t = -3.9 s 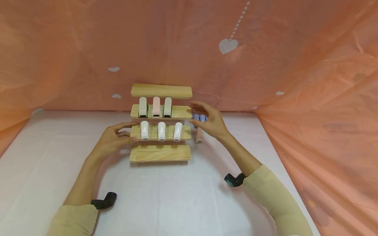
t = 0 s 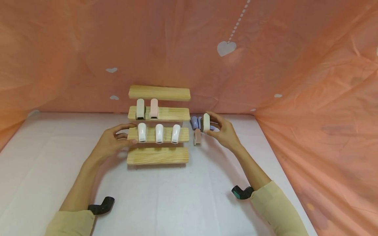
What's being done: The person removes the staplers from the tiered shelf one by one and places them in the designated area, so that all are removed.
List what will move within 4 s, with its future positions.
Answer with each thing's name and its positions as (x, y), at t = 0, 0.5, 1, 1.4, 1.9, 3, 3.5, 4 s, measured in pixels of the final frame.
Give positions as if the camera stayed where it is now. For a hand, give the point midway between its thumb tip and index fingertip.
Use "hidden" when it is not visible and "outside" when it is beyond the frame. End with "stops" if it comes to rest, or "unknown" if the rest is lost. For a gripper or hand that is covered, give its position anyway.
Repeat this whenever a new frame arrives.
pale green mini stapler: (206, 123) (207, 130) (206, 135) stops
right hand: (204, 122) (205, 129) (203, 135) (202, 137) (202, 136) (196, 116) (185, 110) (174, 109)

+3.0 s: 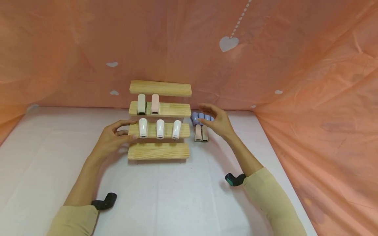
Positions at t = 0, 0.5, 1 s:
right hand: (197, 112) (186, 107) (175, 105)

